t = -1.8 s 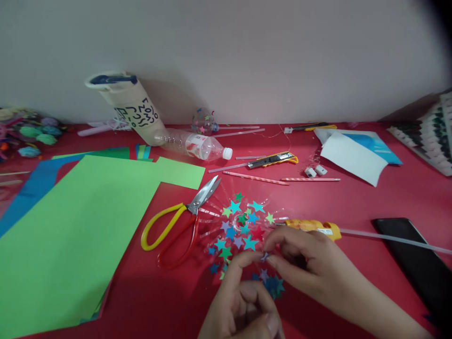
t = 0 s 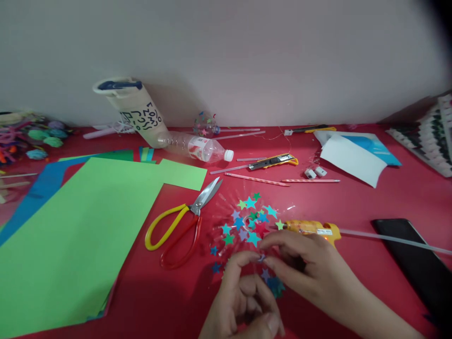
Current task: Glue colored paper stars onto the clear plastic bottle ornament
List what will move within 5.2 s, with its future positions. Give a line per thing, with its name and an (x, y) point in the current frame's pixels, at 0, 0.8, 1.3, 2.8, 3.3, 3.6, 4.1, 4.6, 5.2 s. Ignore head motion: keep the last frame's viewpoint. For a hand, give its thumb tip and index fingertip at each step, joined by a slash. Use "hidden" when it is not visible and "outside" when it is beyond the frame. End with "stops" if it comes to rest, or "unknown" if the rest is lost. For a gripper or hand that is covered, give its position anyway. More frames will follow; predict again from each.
small purple paper star: (261, 258) (258, 258) (258, 253) (262, 244) (259, 231) (263, 232) (261, 232) (262, 231) hidden
left hand: (276, 318)/(259, 260) (274, 308)/(260, 259) (276, 303)/(259, 253) (256, 288)/(244, 262) (259, 292)/(252, 265) (261, 291)/(254, 287) (263, 298)/(261, 319) (262, 295)/(261, 308) (230, 267)/(226, 255)
right hand: (270, 258)/(259, 256) (267, 258)/(257, 260) (270, 252)/(259, 251) (285, 247)/(273, 237) (282, 244)/(267, 224) (299, 234)/(288, 218) (279, 249)/(265, 228) (292, 240)/(282, 228) (311, 227)/(300, 221)

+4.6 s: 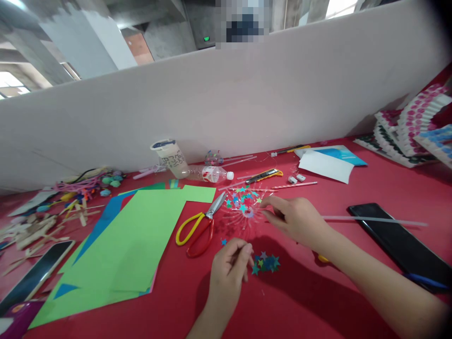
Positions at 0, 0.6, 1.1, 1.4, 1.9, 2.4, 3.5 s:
left hand: (250, 244)/(252, 257) (230, 230)/(228, 227) (237, 236)/(229, 218) (238, 236)/(228, 214) (240, 236)/(234, 217) (235, 235)/(227, 216) (225, 231)/(213, 215)
right hand: (266, 211)/(263, 208) (283, 207)/(277, 206) (277, 227)/(272, 228) (273, 237)/(269, 237) (281, 204)/(271, 204) (277, 217)/(275, 223) (275, 214)/(266, 214)

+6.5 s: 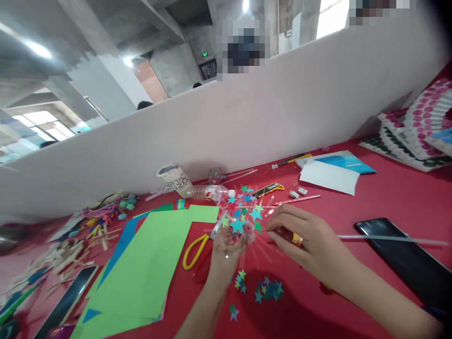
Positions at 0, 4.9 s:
clear plastic bottle ornament with stars: (244, 218) (253, 218)

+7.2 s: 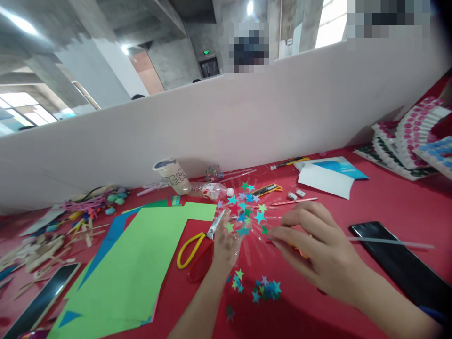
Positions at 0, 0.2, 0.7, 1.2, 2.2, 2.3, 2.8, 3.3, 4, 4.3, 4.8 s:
clear plastic bottle ornament with stars: (246, 215) (248, 215) (252, 217) (249, 214) (243, 220) (244, 221) (240, 235) (240, 240) stops
right hand: (281, 240)/(272, 238) (279, 246)/(267, 245) (278, 244)/(266, 244) (285, 229)/(276, 222) (270, 221)/(267, 208) (269, 226)/(266, 209) (264, 241)/(256, 224) (267, 234)/(263, 214) (262, 305)/(264, 303) (261, 303)/(264, 310) (267, 312)/(270, 318)

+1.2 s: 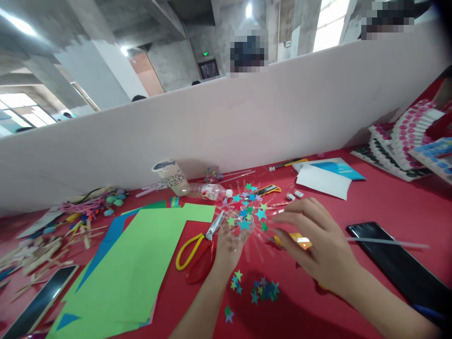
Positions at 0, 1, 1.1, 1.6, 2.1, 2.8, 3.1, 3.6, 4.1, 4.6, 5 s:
clear plastic bottle ornament with stars: (248, 215) (242, 221) (243, 222) (239, 236) (239, 241) stops
shiny turquoise paper star: hidden hidden hidden hidden hidden hidden hidden (261, 308) (228, 287) (251, 305) hidden
left hand: (231, 220)/(233, 214) (249, 238)/(241, 227) (249, 241)/(242, 227) (229, 262)/(226, 240) (219, 260)/(216, 238) (213, 264)/(212, 264) (227, 294)/(230, 292) (260, 314)/(260, 333) (221, 288)/(224, 305) (245, 303)/(242, 323) (263, 317)/(266, 331)
right hand: (283, 230)/(274, 223) (268, 222)/(265, 209) (268, 227)/(264, 210) (263, 242)/(255, 225) (265, 234)/(262, 215) (260, 306)/(262, 303) (259, 304)/(262, 311) (265, 313)/(268, 318) (285, 288)/(280, 289) (279, 293)/(275, 291) (269, 313)/(269, 319)

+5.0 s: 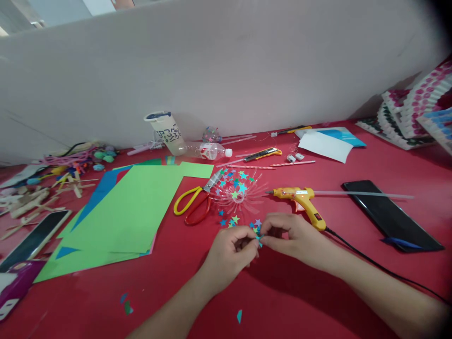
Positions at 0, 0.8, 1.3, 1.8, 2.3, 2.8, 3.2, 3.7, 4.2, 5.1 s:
yellow hot glue gun: (302, 196) (302, 196) (302, 196) (302, 196) (302, 196) (302, 196) (302, 196) (302, 196) (306, 182) (294, 219)
light green paper star: hidden hidden hidden hidden hidden hidden (242, 232) (249, 225) (258, 232) (270, 245)
small blue paper star: (259, 240) (266, 249) (221, 218) (221, 220) (221, 221) (221, 217) (220, 213) stops
left hand: (257, 242)/(259, 252) (266, 257)/(265, 275) (225, 219)/(225, 217) (226, 221)/(227, 213) (225, 223)/(226, 215) (225, 217)/(226, 222) (242, 221)/(246, 238) (250, 226)/(250, 235) (256, 235)/(257, 245) (269, 247)/(270, 253)
right hand: (263, 239)/(263, 243) (272, 248)/(269, 255) (268, 228)/(265, 235) (250, 229)/(244, 228) (250, 225)/(248, 228) (252, 223)/(251, 229) (255, 224)/(251, 225) (297, 199)/(310, 205) (304, 185)/(308, 196) (275, 247)/(274, 247)

